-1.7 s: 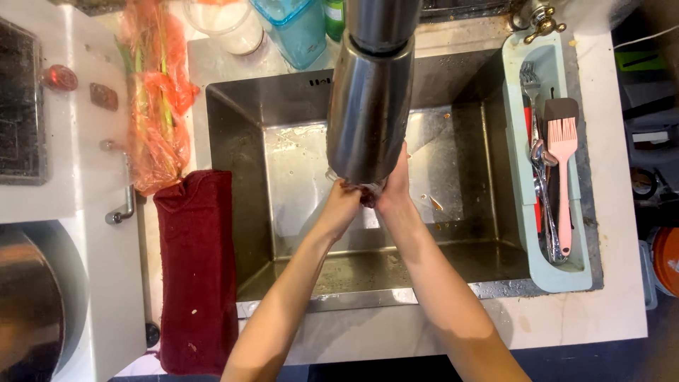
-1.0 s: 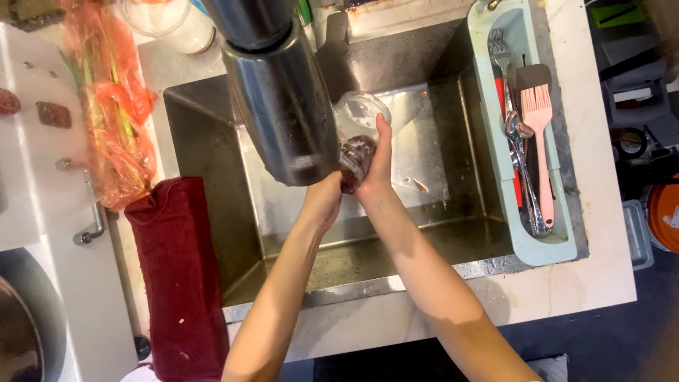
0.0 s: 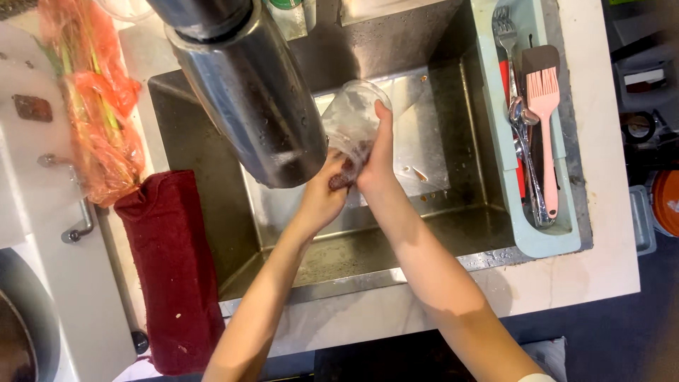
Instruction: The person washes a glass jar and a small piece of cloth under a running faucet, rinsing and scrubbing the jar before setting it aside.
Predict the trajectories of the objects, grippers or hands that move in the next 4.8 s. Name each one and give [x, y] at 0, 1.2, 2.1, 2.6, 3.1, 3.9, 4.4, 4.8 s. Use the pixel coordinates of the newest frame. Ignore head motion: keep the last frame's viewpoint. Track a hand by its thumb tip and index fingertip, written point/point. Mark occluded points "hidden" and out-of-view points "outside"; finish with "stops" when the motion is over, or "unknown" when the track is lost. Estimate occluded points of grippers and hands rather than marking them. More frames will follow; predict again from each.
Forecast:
clear jar: [352, 119] [371, 118] [363, 109] [362, 105] [366, 106] [367, 102] [375, 110] [341, 151]
small dark red scrubbing cloth: [349, 167] [339, 173] [338, 172] [337, 167] [354, 153] [350, 163] [341, 172] [284, 135]
left hand: [340, 184]/[348, 165] [337, 150]/[345, 132] [351, 156]/[344, 145] [359, 161]/[345, 134] [350, 149]/[354, 135] [331, 117]/[338, 104] [349, 162]/[338, 141] [285, 118]/[300, 107]
right hand: [380, 101]/[343, 106] [383, 102]/[335, 106] [364, 101]/[338, 103] [358, 100]/[332, 108] [367, 99]/[337, 101] [366, 107]/[339, 102] [346, 118]/[390, 92] [373, 108]/[362, 93]

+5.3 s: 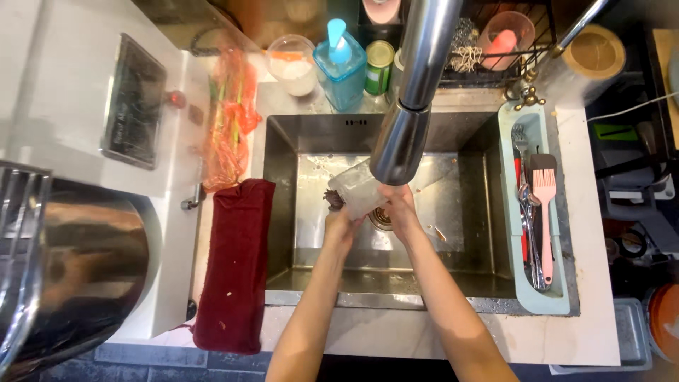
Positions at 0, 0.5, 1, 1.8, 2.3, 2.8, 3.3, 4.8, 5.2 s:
clear jar: [361, 189] [355, 185] [363, 202] [416, 205] [376, 228] [340, 191] [342, 199] [370, 202] [381, 194]
small dark red scrubbing cloth: [334, 198] [313, 202] [281, 86] [276, 109] stops
left hand: [352, 200]/[356, 196] [333, 203]/[332, 208] [289, 87]/[286, 82] [398, 171]/[423, 162] [381, 180]/[387, 184] [365, 169]/[370, 163] [388, 165]/[395, 174] [359, 202]/[354, 175] [393, 203]/[402, 185]
right hand: [384, 184]/[388, 167] [376, 168]/[397, 128] [364, 199]/[379, 175] [412, 211]/[433, 186] [396, 197]/[393, 182] [341, 207]/[350, 175] [349, 206]/[341, 180] [389, 180]/[379, 172] [423, 176]/[402, 178]

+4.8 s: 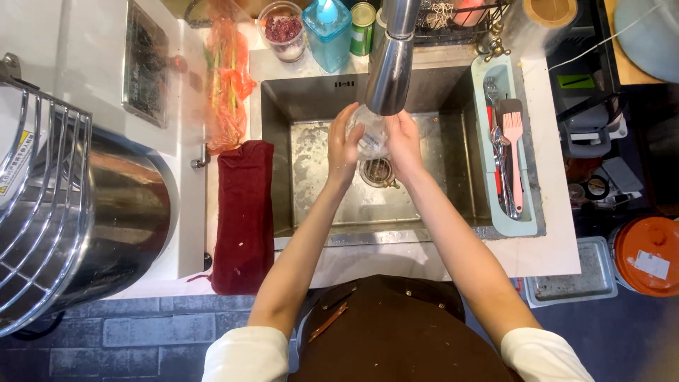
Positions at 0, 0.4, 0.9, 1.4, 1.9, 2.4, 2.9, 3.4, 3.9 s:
clear jar: [370, 132] [380, 125] [350, 129] [392, 128] [379, 127] [370, 133] [381, 157] [354, 134] [357, 82]
left hand: [361, 128]/[355, 105] [392, 132]/[400, 115] [313, 118]/[316, 105] [360, 111]/[365, 90] [339, 108]/[342, 94] [345, 114]/[332, 93] [391, 168]/[357, 111] [366, 160]/[347, 102] [373, 119]/[349, 77]
right hand: [387, 110]/[378, 106] [419, 104]/[399, 112] [391, 104]/[373, 105] [432, 112]/[429, 93] [415, 114]/[415, 95] [377, 153]/[397, 117] [379, 182]/[401, 129] [380, 149]/[364, 118] [394, 104]/[393, 75]

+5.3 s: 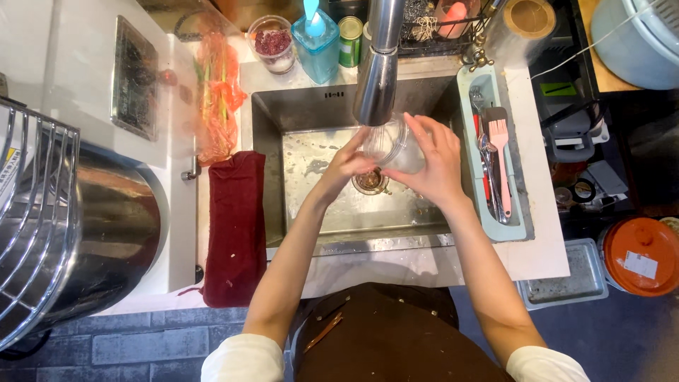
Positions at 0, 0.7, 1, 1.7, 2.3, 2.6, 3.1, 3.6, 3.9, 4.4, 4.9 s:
left hand: [370, 165]/[366, 128] [372, 141]/[378, 131] [371, 135]/[377, 129] [374, 139]/[377, 132] [372, 135]/[373, 136] [371, 134]/[375, 133] [373, 134]/[375, 134] [373, 139]/[373, 135] [375, 133]/[370, 137] [373, 124]/[375, 122] [375, 130]/[370, 129]
right hand: [387, 174]/[406, 116] [384, 173]/[399, 134] [382, 174]/[401, 134] [381, 176]/[399, 139] [378, 176]/[404, 136] [376, 175]/[406, 135] [377, 175]/[405, 136] [378, 175]/[401, 136] [376, 176]/[404, 135] [381, 172]/[418, 127] [384, 171]/[420, 127]

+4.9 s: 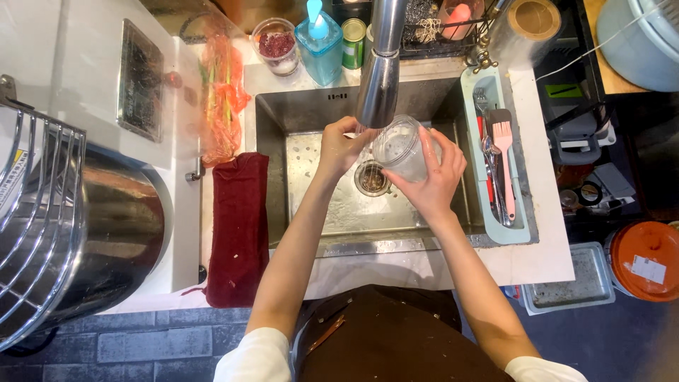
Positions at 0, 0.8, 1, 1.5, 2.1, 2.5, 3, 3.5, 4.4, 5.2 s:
clear jar: [404, 150] [397, 155] [398, 156] [401, 154] [399, 156] [399, 156] [418, 146] [399, 155] [395, 157] [393, 157]
left hand: [376, 132]/[372, 130] [376, 141]/[375, 134] [377, 142]/[376, 137] [378, 143]/[384, 132] [385, 129]/[382, 132] [388, 131]/[381, 129] [381, 143]/[384, 136] [374, 149]/[373, 133] [378, 142]/[375, 132] [373, 144]/[372, 125]
right hand: [385, 173]/[420, 129] [378, 177]/[408, 136] [378, 177]/[404, 139] [382, 176]/[411, 137] [380, 178]/[415, 135] [379, 181]/[411, 136] [393, 169]/[410, 140] [379, 180]/[396, 146] [376, 176]/[403, 146] [373, 179]/[397, 146]

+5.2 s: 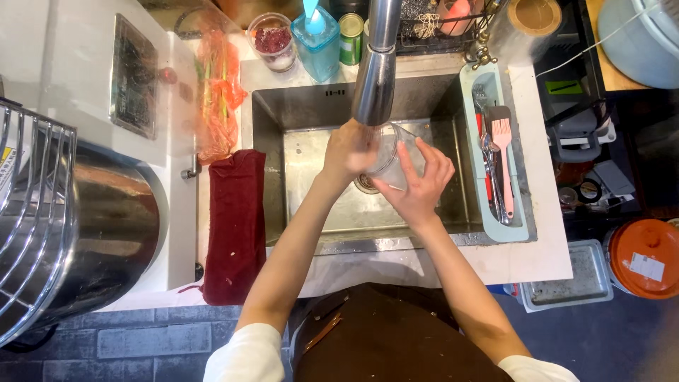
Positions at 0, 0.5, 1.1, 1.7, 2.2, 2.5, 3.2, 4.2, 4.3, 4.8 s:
clear jar: [395, 155] [386, 161] [392, 165] [380, 171] [377, 159] [386, 146] [398, 149] stops
left hand: [375, 142]/[374, 122] [377, 138]/[365, 139] [365, 124]/[364, 122] [366, 147]/[362, 139] [356, 131]/[360, 125] [371, 149]/[375, 139] [373, 145]/[371, 135] [377, 129]/[367, 140] stops
right hand: [374, 177]/[399, 144] [368, 182]/[398, 141] [389, 183]/[409, 127] [385, 185]/[389, 138] [370, 176]/[383, 123] [373, 166]/[392, 124] [371, 167]/[396, 134] [372, 164]/[400, 132] [373, 162]/[401, 132] [373, 163]/[406, 128]

